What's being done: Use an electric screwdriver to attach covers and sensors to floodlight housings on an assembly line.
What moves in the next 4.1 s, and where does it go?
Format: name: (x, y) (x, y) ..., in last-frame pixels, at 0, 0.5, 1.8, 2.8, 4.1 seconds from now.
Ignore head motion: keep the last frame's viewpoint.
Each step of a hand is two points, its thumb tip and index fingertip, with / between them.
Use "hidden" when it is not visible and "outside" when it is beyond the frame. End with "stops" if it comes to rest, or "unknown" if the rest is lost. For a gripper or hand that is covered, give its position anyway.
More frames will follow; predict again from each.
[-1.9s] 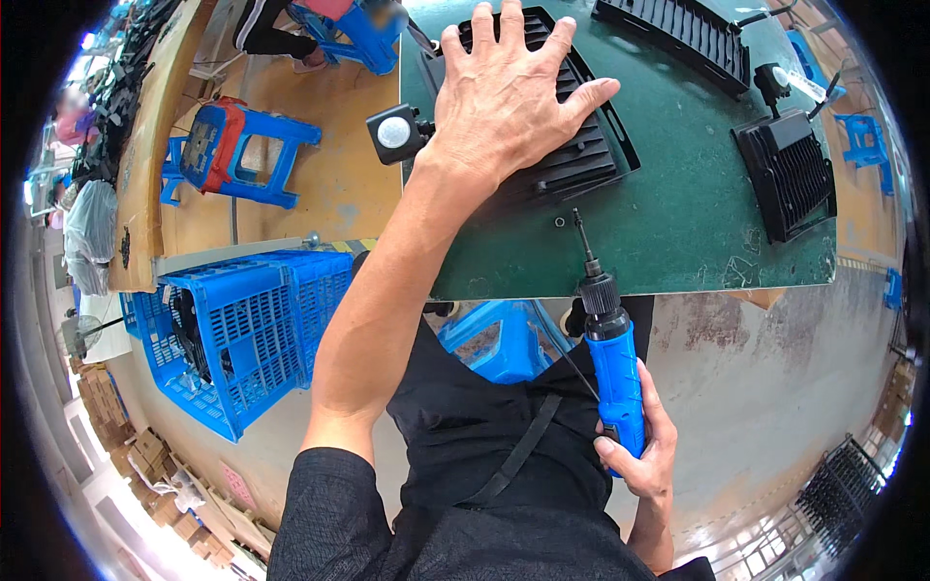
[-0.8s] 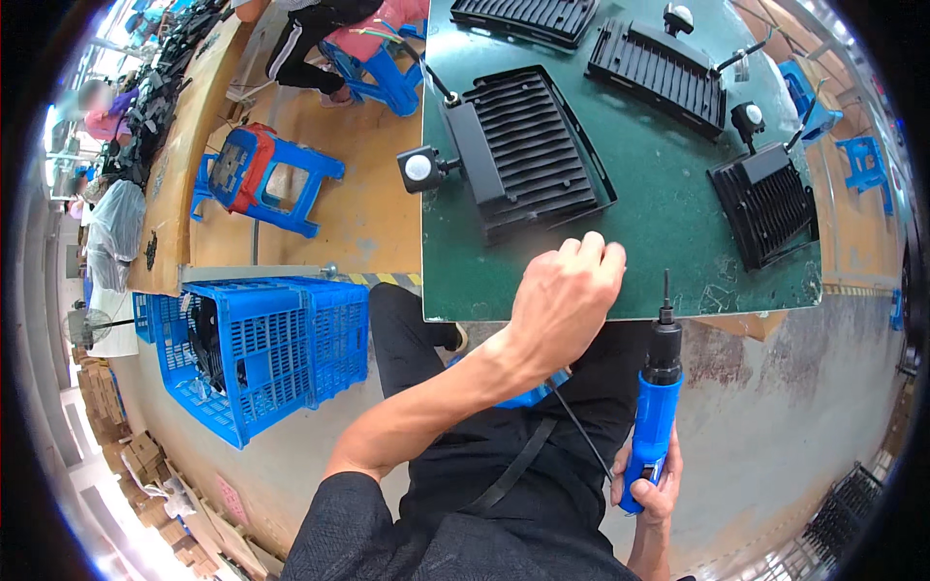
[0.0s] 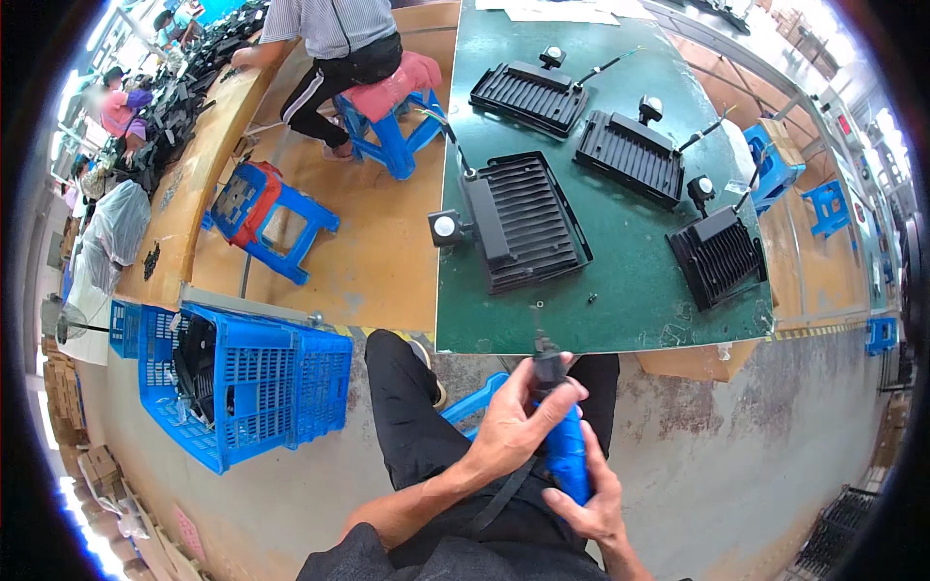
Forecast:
blue electric screwdriver: (561, 428) (489, 438) (423, 444) (428, 386) (364, 344)
left hand: (566, 386)/(570, 362) (446, 369)/(494, 375) (379, 361)/(419, 365) (247, 296)/(258, 296) (157, 274)/(157, 271)
right hand: (544, 496)/(583, 423) (538, 513)/(532, 471) (485, 518)/(478, 501) (437, 442)/(443, 390) (356, 392)/(383, 345)

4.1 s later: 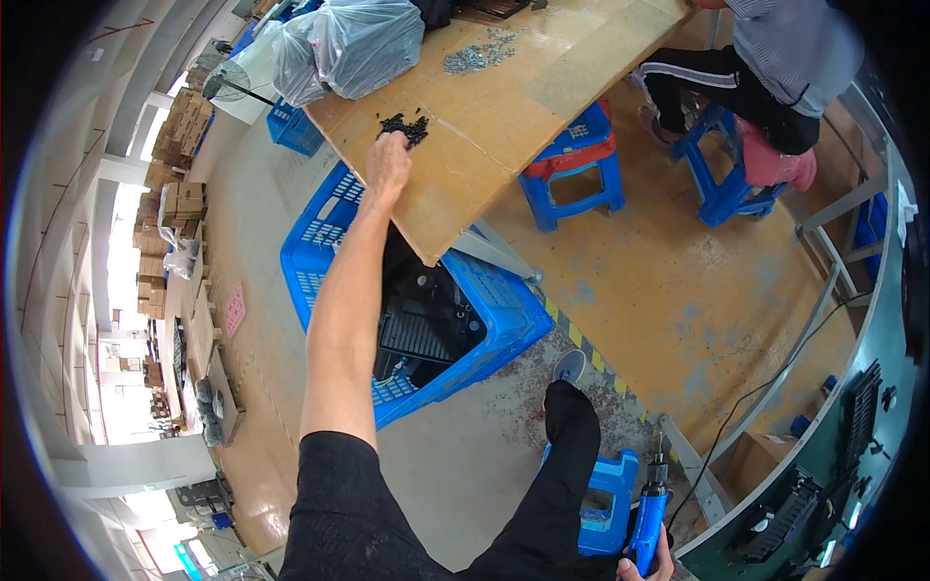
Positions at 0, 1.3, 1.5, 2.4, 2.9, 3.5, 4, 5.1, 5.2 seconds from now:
blue electric screwdriver: (651, 511) outside outside outside outside outside stops
black floodlight with motion sensor: (785, 519) (785, 519) (785, 519) (785, 519) (785, 519) (785, 519) (785, 519) (771, 495) (767, 492)
small black screw: hidden hidden hidden (677, 579) (717, 545) (730, 537) (743, 547) (734, 528) (729, 528)
left hand: (399, 148)/(400, 143) (687, 532)/(695, 528) (675, 563)/(682, 560) (687, 575)/(687, 568) (716, 570)/(732, 567) (746, 556)/(751, 559) (751, 549)/(754, 547) (803, 521)/(823, 489) (803, 516)/(820, 482)
right hand: (625, 559)/(660, 522) outside outside outside outside outside outside stops

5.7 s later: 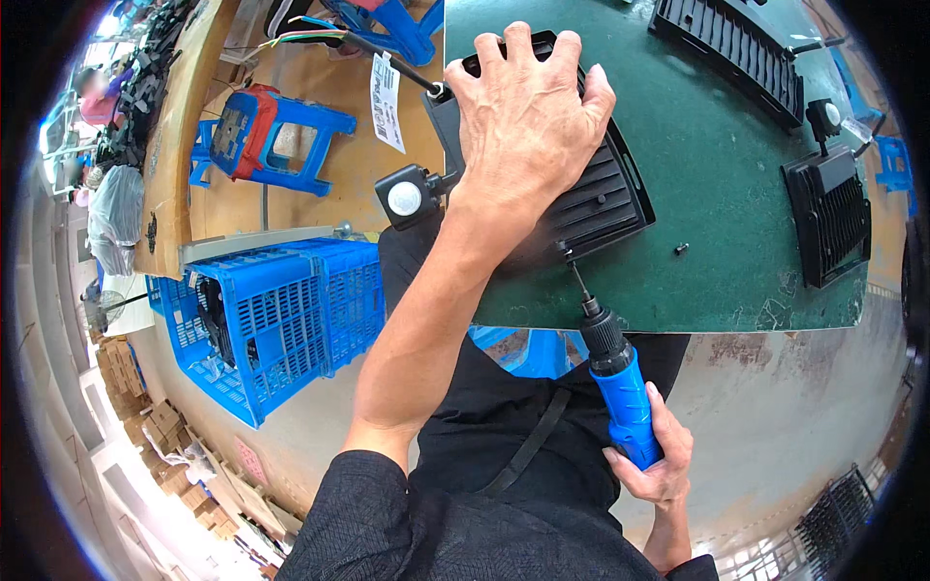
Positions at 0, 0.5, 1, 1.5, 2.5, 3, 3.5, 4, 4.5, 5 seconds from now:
blue electric screwdriver: (620, 389) (615, 391) (605, 406) (635, 413) (603, 401) stops
small black screw: (570, 256) (560, 252) (551, 236) (533, 278) (557, 263) (542, 266) (529, 267) stops
left hand: (599, 81)/(562, 39) (592, 80)/(559, 41) (596, 82)/(565, 45) (590, 86)/(557, 54) (603, 95)/(567, 51) (603, 86)/(569, 64) stops
right hand: (607, 451)/(648, 382) (604, 453)/(648, 389) (579, 483)/(631, 405) (623, 512)/(671, 406) (597, 452)/(625, 397) (591, 457)/(625, 399) (584, 467)/(626, 394) (596, 454)/(627, 398) stops

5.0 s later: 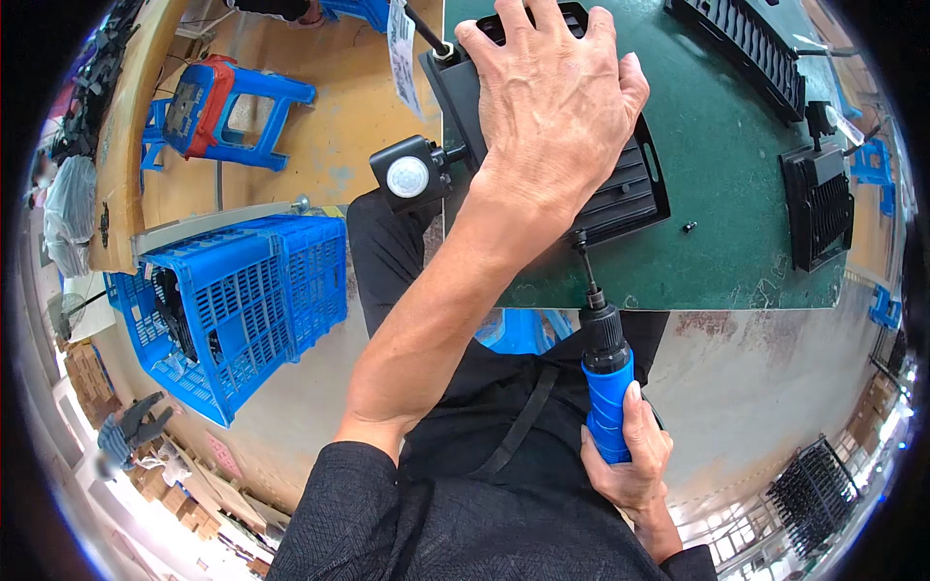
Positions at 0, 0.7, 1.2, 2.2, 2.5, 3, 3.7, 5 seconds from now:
blue electric screwdriver: (609, 383) (610, 385) (613, 389) hidden hidden (607, 383) (628, 383) (631, 377)
black floodlight with motion sensor: (549, 134) (548, 132) (553, 132) (557, 85) (547, 89) (549, 129) (536, 101) (538, 127)
left hand: (628, 53)/(590, 26) (627, 55)/(588, 25) (635, 56)/(594, 19) (624, 51)/(580, 7) (647, 51)/(604, 4) (619, 53)/(585, 4) (547, 108)/(574, 42) (724, 116)/(664, 124)
right hand: (593, 433)/(633, 376) (588, 445)/(635, 373) (597, 434)/(636, 382) (577, 424)/(631, 376) (577, 439)/(640, 383) (588, 452)/(623, 370) (590, 444)/(605, 384) (595, 439)/(607, 381)

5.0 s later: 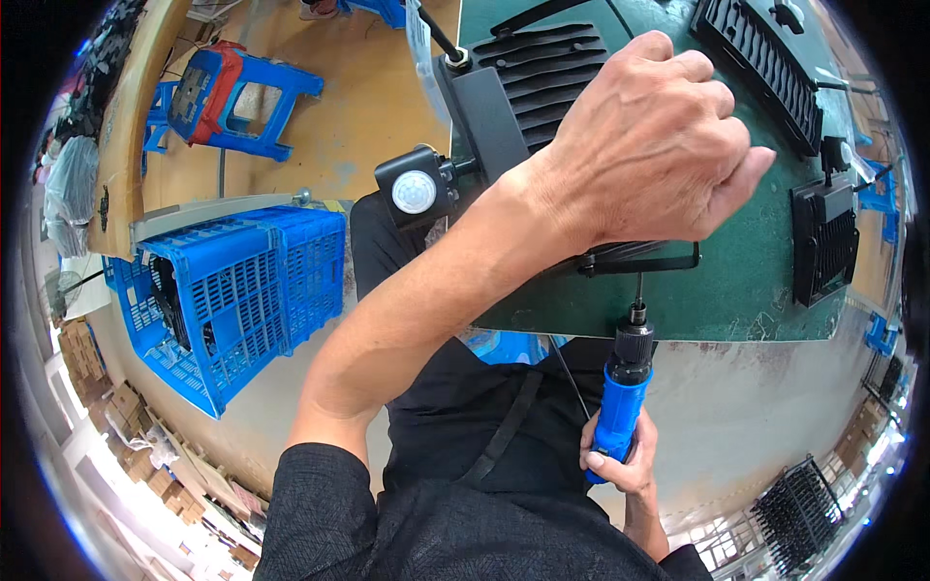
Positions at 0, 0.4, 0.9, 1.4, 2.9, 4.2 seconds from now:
blue electric screwdriver: (623, 399) (605, 405) (608, 407) (614, 408) (581, 404) (586, 437)
black floodlight with motion sensor: (552, 148) (558, 148) (563, 148) (561, 147) (564, 151) (596, 203)
left hand: (745, 155)/(682, 156) (716, 147)/(689, 89) (660, 54)/outside (666, 59)/(603, 8) (661, 58)/(612, 7) (680, 111)/(645, 82)
right hand: (583, 458)/(599, 401) (574, 467)/(630, 377) (574, 471)/(631, 384) (582, 467)/(644, 385) (548, 451)/(616, 385) (549, 481)/(602, 400)

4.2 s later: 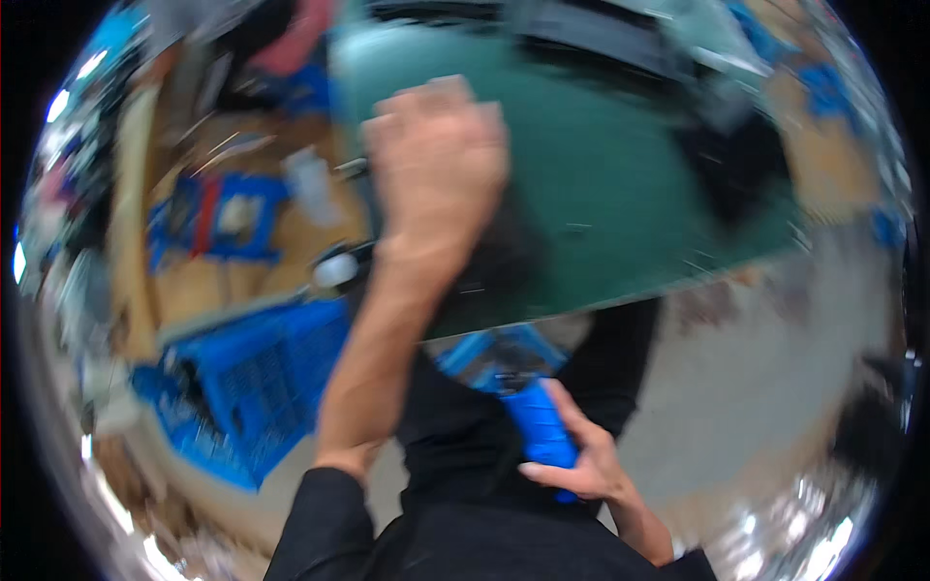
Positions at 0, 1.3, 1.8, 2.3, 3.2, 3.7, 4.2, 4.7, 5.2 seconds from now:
blue electric screwdriver: (536, 421) (545, 405) (549, 413) (547, 408) (544, 408) (555, 387) (561, 392) (564, 391) (565, 380)
black floodlight with motion sensor: (443, 225) (415, 219) (416, 220) (416, 221) (414, 221) (412, 227) (408, 229) (413, 225) (400, 217)
left hand: (472, 119)/(440, 114) (434, 108)/(395, 95) (437, 107)/(390, 94) (439, 108)/(392, 96) (437, 111)/(395, 99) (422, 119)/(396, 93) (401, 102)/(384, 74) (418, 118)/(388, 78) (429, 144)/(378, 99)
right hand: (516, 472)/(538, 384) (541, 465)/(551, 387) (542, 477)/(556, 385) (542, 473)/(553, 380) (544, 477)/(554, 383) (546, 456)/(570, 362) (545, 458)/(570, 365) (549, 460)/(571, 367) (540, 442)/(553, 400)

